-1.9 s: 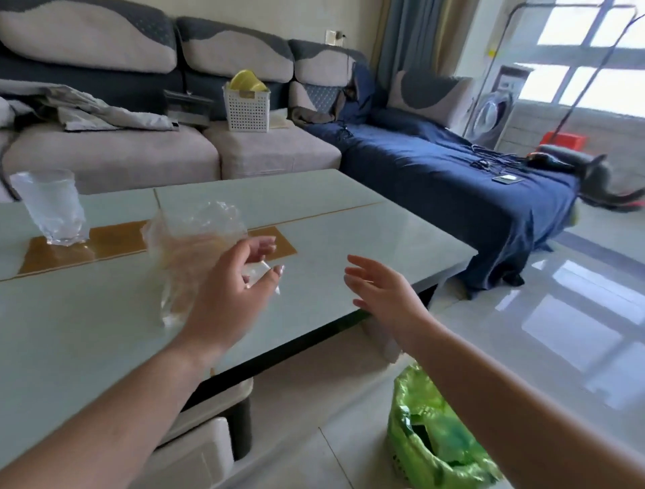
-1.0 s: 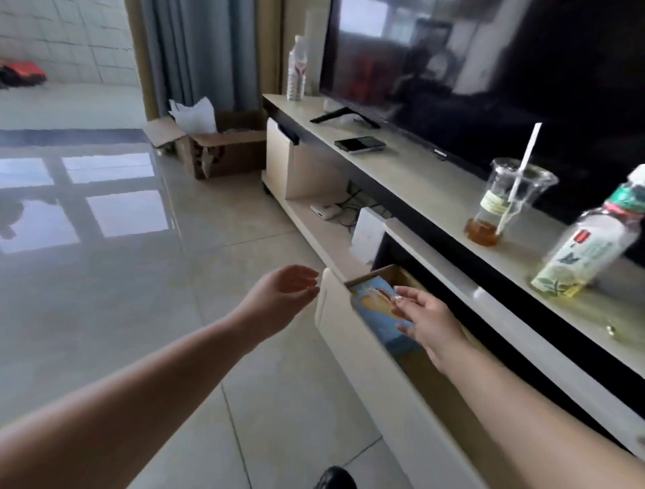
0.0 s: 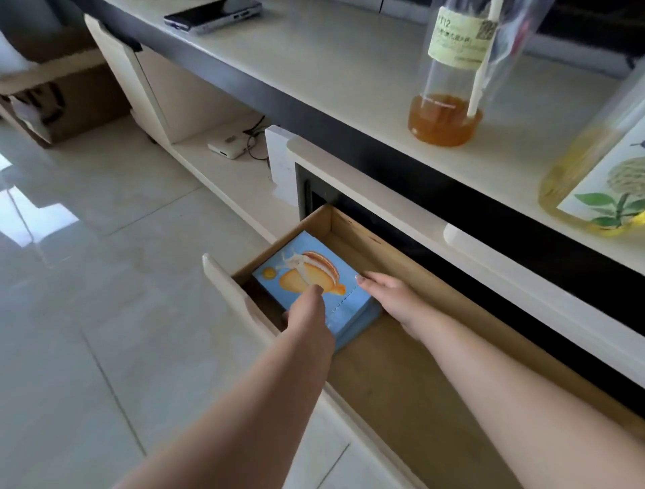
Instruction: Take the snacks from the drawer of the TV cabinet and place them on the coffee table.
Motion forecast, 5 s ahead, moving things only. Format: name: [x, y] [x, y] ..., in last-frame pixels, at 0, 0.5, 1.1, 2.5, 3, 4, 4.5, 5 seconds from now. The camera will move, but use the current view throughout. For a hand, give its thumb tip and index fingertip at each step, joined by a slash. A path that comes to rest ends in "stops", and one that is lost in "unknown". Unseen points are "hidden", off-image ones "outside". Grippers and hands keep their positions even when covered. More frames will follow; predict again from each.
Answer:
light blue biscuit box: [311, 277] [321, 251] hidden hidden hidden hidden hidden hidden
light blue biscuit box: [353, 325] [358, 313] outside hidden hidden hidden hidden hidden
wooden drawer with white front: [403, 363] [403, 363] [403, 363] [403, 363] [403, 363] [403, 363] [403, 363] [423, 408]
left hand: [320, 286]/[315, 299] [327, 292]/[328, 286] unknown
right hand: [354, 277]/[354, 275] [371, 258]/[367, 261] outside unknown

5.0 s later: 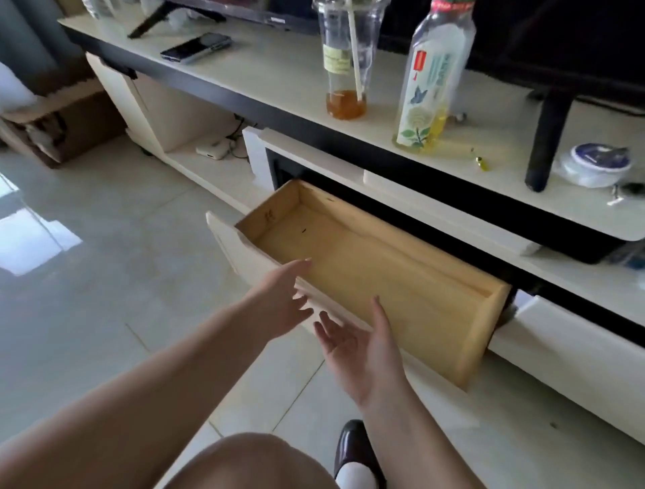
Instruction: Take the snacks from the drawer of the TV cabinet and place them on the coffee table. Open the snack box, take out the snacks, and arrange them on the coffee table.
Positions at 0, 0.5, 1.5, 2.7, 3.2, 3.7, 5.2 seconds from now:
wooden drawer with white front: [358, 287] [372, 262] [374, 228] hidden hidden hidden hidden
left hand: [317, 262]/[307, 271] [347, 241]/[336, 245] [375, 206]/[370, 207] unknown
right hand: [369, 292]/[335, 311] [390, 262]/[355, 281] [409, 224]/[391, 239] unknown

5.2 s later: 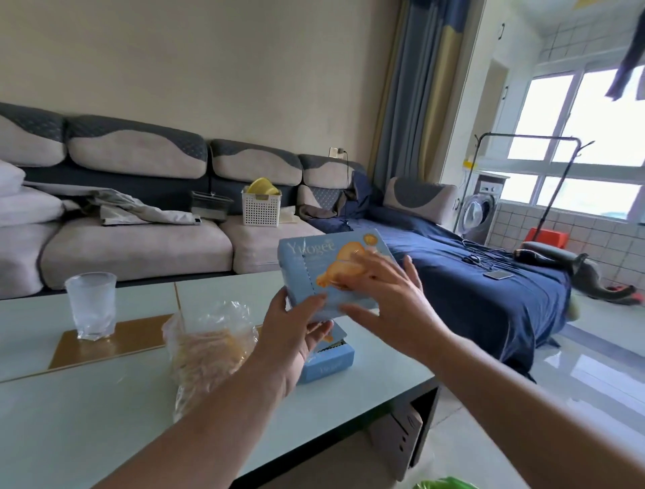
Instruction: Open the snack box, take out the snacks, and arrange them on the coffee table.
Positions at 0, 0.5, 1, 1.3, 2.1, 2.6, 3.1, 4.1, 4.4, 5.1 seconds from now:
light blue biscuit box: [333, 270] [333, 265] [333, 291] [337, 301] [369, 337] [404, 342] [405, 345] [409, 339] [376, 340] [190, 345]
bunch of dark purple snack packets: hidden hidden [331, 285] [334, 295] [357, 332] [391, 338] [394, 337] [398, 335] [365, 336] [128, 337]
left hand: [326, 296]/[314, 283] [311, 252]/[330, 254] [325, 276]/[324, 267] [321, 283]/[319, 277] [332, 321]/[339, 313] [380, 351]/[379, 334] [394, 342]/[394, 318] [406, 340]/[393, 316] [377, 339]/[368, 320] [136, 326]/[132, 321]
right hand: [337, 301]/[336, 261] [350, 266]/[335, 257] [376, 237]/[372, 204] [366, 268]/[376, 251] [395, 335]/[396, 335] [417, 351]/[431, 346] [419, 353]/[429, 347] [428, 350]/[436, 340] [397, 351]/[408, 339] [219, 321]/[229, 321]

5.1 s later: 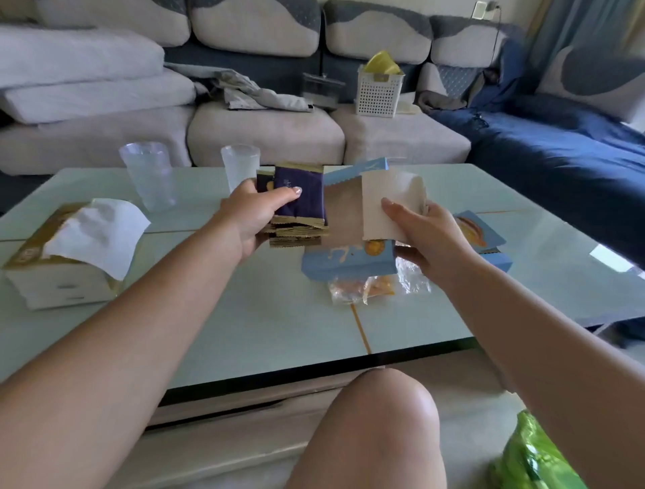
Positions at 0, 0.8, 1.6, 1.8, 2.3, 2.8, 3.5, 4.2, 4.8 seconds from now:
light blue biscuit box: [349, 222] [316, 227] [423, 239] [510, 251] [604, 247] [595, 244] [603, 270] [602, 272] [630, 264]
bunch of dark purple snack packets: [293, 204] [229, 243] [219, 248] stops
left hand: [300, 194]/[292, 189] [227, 230]/[197, 225] [379, 227]/[381, 213] [461, 241]/[460, 221] [558, 224]/[564, 219] [543, 241]/[549, 220] [571, 262]/[551, 246] [576, 279]/[557, 253] [463, 224]/[449, 210]
right hand: [383, 200]/[386, 203] [353, 212]/[356, 216] [484, 231]/[463, 231] [609, 250]/[529, 260] [580, 267]/[607, 251] [572, 272]/[601, 254] [626, 288]/[639, 276] [609, 295]/[630, 286] [509, 235]/[514, 216]

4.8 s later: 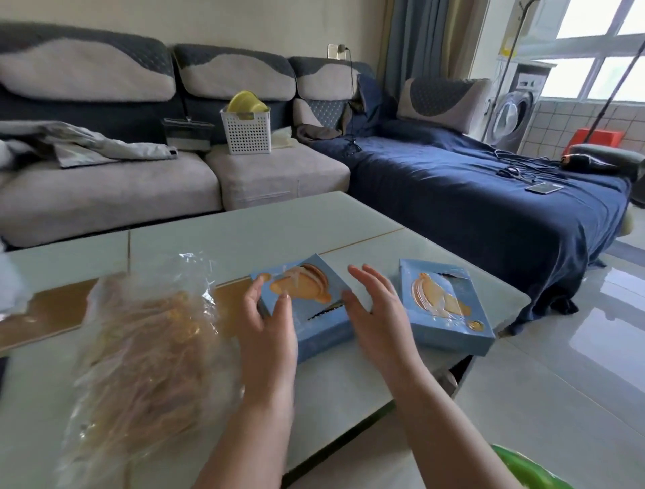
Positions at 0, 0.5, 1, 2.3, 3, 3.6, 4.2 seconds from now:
light blue biscuit box: [305, 302] [308, 285] [397, 308] [430, 294] [420, 323] [425, 323] [423, 310]
bunch of dark purple snack packets: hidden hidden hidden hidden [419, 320] [406, 313] [400, 309]
left hand: [284, 286]/[266, 270] [284, 290]/[260, 257] [351, 284]/[326, 257] [463, 339]/[439, 281] [404, 316]/[402, 300] [385, 305]/[399, 305] [397, 313]/[385, 292]
right hand: [343, 286]/[347, 259] [346, 277]/[343, 265] [429, 318]/[404, 310] [448, 337]/[448, 292] [497, 304]/[536, 261] [482, 327]/[461, 311] [465, 331]/[465, 323]

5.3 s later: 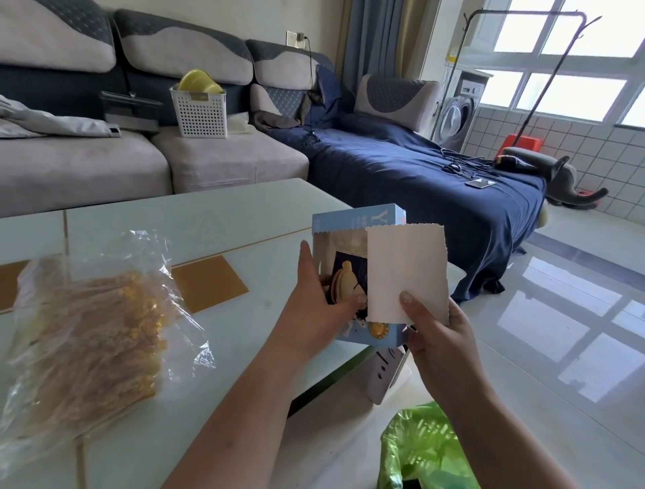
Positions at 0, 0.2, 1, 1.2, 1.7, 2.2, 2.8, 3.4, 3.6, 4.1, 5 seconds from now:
light blue biscuit box: [358, 275] [354, 276] [395, 256] [378, 275] [381, 276] [397, 258] [404, 261] stops
bunch of dark purple snack packets: [348, 283] [346, 284] [279, 271] [299, 277] [311, 277] [273, 285] [244, 286] outside outside outside hidden
left hand: [365, 296]/[310, 236] [364, 299]/[311, 234] [289, 265]/[286, 262] [321, 272]/[304, 256] [326, 273]/[280, 216] [278, 273]/[229, 229] [251, 274]/[166, 211] outside outside outside [362, 253]/[368, 243]
right hand: [408, 303]/[399, 288] [407, 306]/[398, 294] [450, 273]/[443, 273] [431, 278]/[430, 283] [430, 270]/[431, 261] [434, 237]/[430, 237] [271, 266]/[275, 246] outside outside outside [478, 271]/[473, 254]

